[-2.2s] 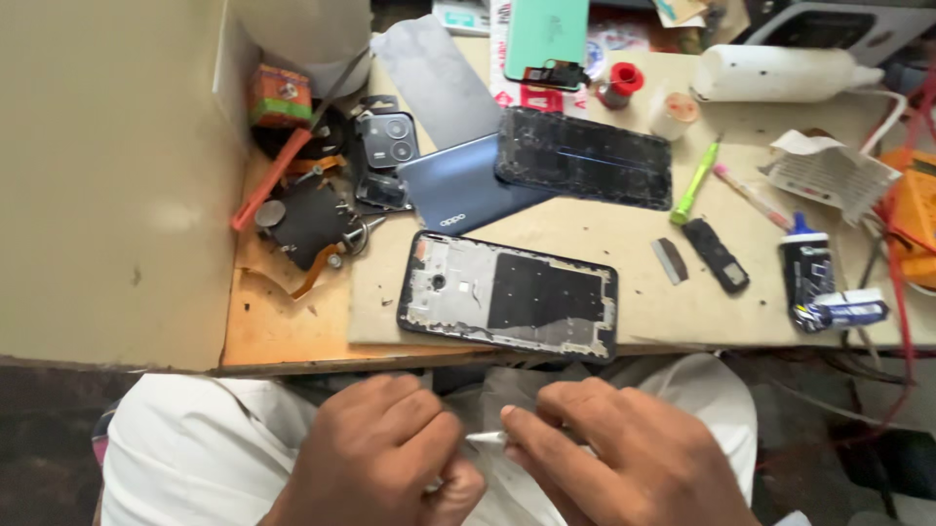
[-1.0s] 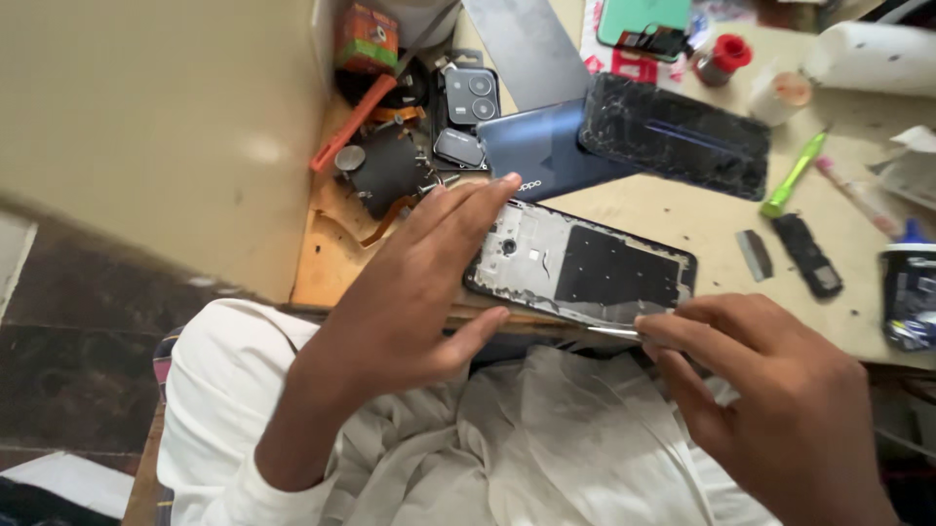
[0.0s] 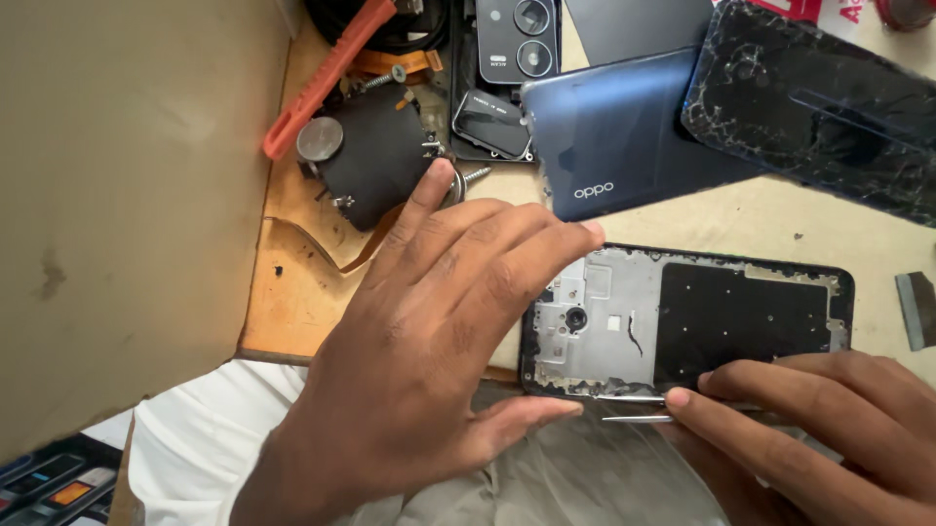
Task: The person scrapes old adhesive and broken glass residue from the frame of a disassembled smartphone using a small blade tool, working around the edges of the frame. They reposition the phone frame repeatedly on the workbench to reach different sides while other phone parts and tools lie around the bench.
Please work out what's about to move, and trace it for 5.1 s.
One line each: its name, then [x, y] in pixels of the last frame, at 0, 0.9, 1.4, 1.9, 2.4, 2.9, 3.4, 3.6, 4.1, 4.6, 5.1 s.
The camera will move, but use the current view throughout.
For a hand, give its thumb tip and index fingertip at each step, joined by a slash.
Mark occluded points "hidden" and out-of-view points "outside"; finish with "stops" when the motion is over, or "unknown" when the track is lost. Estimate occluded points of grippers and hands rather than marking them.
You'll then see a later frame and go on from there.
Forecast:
metal tweezers: [658, 409] [678, 424] [655, 423] [649, 415] [653, 413] [628, 411] [647, 406] [643, 406] [630, 407] [644, 408] [637, 406]
left hand: [579, 417]/[583, 229] [579, 425]/[582, 235] [573, 416]/[566, 242] [579, 422]/[580, 226] [582, 430]/[579, 232] [584, 425]/[578, 240] [584, 428]/[580, 240] [586, 426]/[578, 242] [585, 421]/[570, 244] [584, 419]/[567, 248] [582, 421]/[569, 253]
right hand: [671, 444]/[675, 403] [685, 452]/[693, 413] [661, 461]/[653, 424] [661, 449]/[671, 407] [655, 442]/[663, 408] [653, 442]/[656, 410] [658, 429]/[674, 402] [657, 429]/[670, 407] [652, 446]/[651, 416] [656, 436]/[666, 408] [651, 434]/[662, 408]

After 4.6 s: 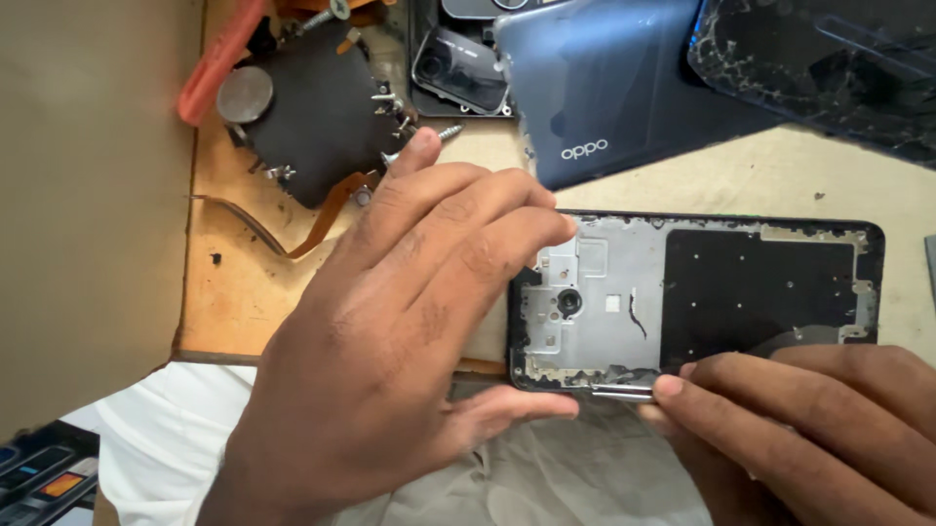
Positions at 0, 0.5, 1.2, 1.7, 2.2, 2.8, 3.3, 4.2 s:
metal tweezers: [642, 392] [635, 390] [611, 374] [629, 389] [605, 386] [621, 391] [609, 409] [614, 420]
left hand: [575, 413]/[554, 220] [574, 416]/[556, 227] [573, 407]/[553, 228] [566, 410]/[553, 232] [571, 415]/[550, 236] [567, 413]/[553, 242] [565, 422]/[556, 250] [536, 509]/[470, 466]
right hand: [654, 420]/[665, 392] [649, 418]/[661, 392] [631, 400]/[636, 364] [640, 413]/[658, 385] [631, 423]/[634, 390] [631, 430]/[637, 385] [623, 433]/[639, 409] [612, 455]/[633, 425]

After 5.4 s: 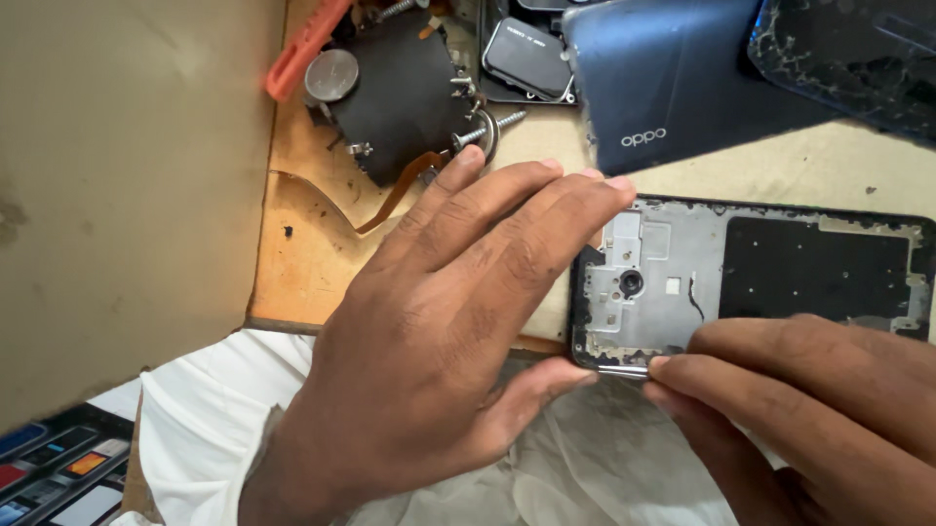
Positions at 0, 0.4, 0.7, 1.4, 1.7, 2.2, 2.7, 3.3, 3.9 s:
metal tweezers: [636, 371] [636, 369] [631, 365] [615, 362] [607, 365] [606, 365] [624, 363] [630, 383] [670, 401]
left hand: [586, 389]/[610, 191] [585, 392]/[612, 191] [589, 395]/[611, 194] [601, 390]/[606, 184] [595, 386]/[598, 188] [586, 382]/[591, 190] [592, 379]/[604, 231] [597, 385]/[605, 244] [592, 384]/[601, 239]
right hand: [647, 389]/[665, 363] [650, 379]/[671, 353] [645, 383]/[663, 356] [622, 381]/[643, 351] [616, 398]/[635, 358] [630, 393]/[646, 368] [641, 394]/[663, 377] [648, 394]/[661, 375] [652, 422]/[678, 390]

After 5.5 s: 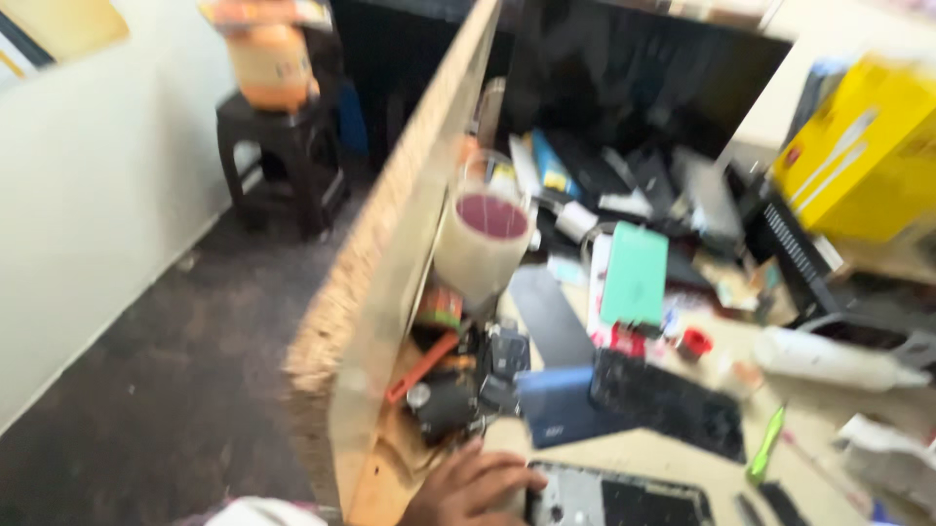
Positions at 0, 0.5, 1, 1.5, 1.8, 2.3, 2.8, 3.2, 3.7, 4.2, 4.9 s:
disassembled smartphone frame: [619, 501] [610, 468] [616, 478] [621, 507] [621, 516] [625, 517] [631, 519] stops
left hand: [520, 524]/[533, 511] [521, 479]/[533, 460] [546, 495]/[551, 486] outside outside outside outside outside/[578, 520] outside/[578, 525] stops

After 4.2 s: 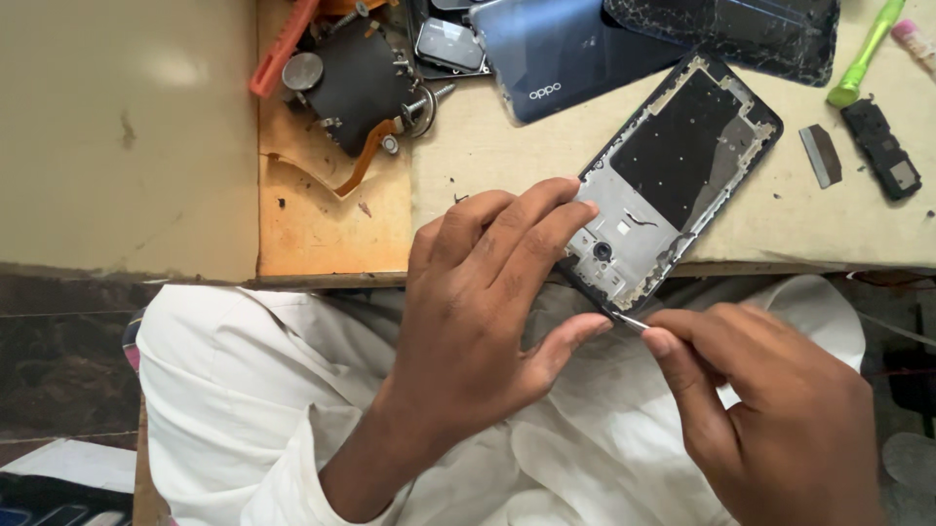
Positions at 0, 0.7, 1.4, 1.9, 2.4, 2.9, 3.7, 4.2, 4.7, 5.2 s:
disassembled smartphone frame: [665, 184] [667, 185] [638, 164] [636, 160] [635, 155] stops
metal tweezers: [638, 324] [648, 334] [669, 320] [678, 359] [712, 247] [710, 247] [780, 193] [613, 312] [597, 289] [596, 291]
left hand: [603, 328]/[584, 208] [599, 328]/[582, 209] [568, 296]/[551, 197] [557, 296]/[539, 189] [563, 293]/[527, 182] [564, 304]/[527, 191] [560, 288]/[533, 198] [567, 287]/[530, 192] [567, 295]/[530, 195] [565, 296]/[529, 197]
right hand: [650, 338]/[660, 320] [649, 346]/[662, 324] [699, 343]/[688, 327] [643, 368]/[658, 321] [640, 296]/[615, 264] [630, 323]/[598, 276] [619, 318]/[587, 280] [647, 341]/[601, 292] [627, 316]/[604, 270] [632, 315]/[606, 277]

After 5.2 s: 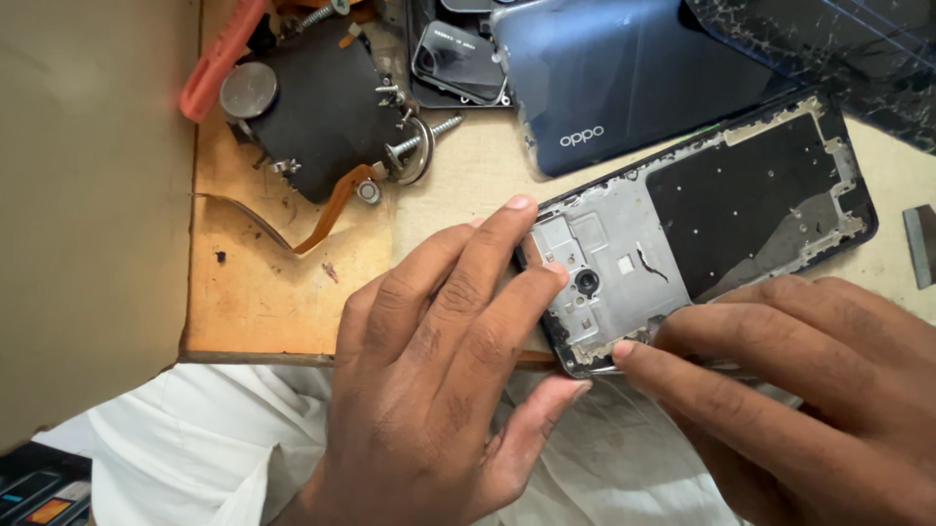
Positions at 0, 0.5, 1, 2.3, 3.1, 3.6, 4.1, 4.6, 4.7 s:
metal tweezers: [611, 370] [604, 373] [607, 376] [624, 375] [621, 368] [621, 370] [624, 374] stops
left hand: [576, 388]/[544, 271] [578, 386]/[545, 268] [579, 383]/[550, 267] [585, 382]/[552, 268] [584, 382]/[554, 268] [582, 383]/[551, 271] [587, 387]/[547, 271] [598, 384]/[547, 268] [600, 386]/[550, 268]
right hand: [652, 404]/[627, 358] [645, 408]/[631, 362] [639, 421]/[638, 377] [645, 408]/[649, 362] [638, 402]/[652, 365] [642, 408]/[654, 374] [652, 417]/[662, 379] [652, 414]/[659, 383] [642, 414]/[649, 379]

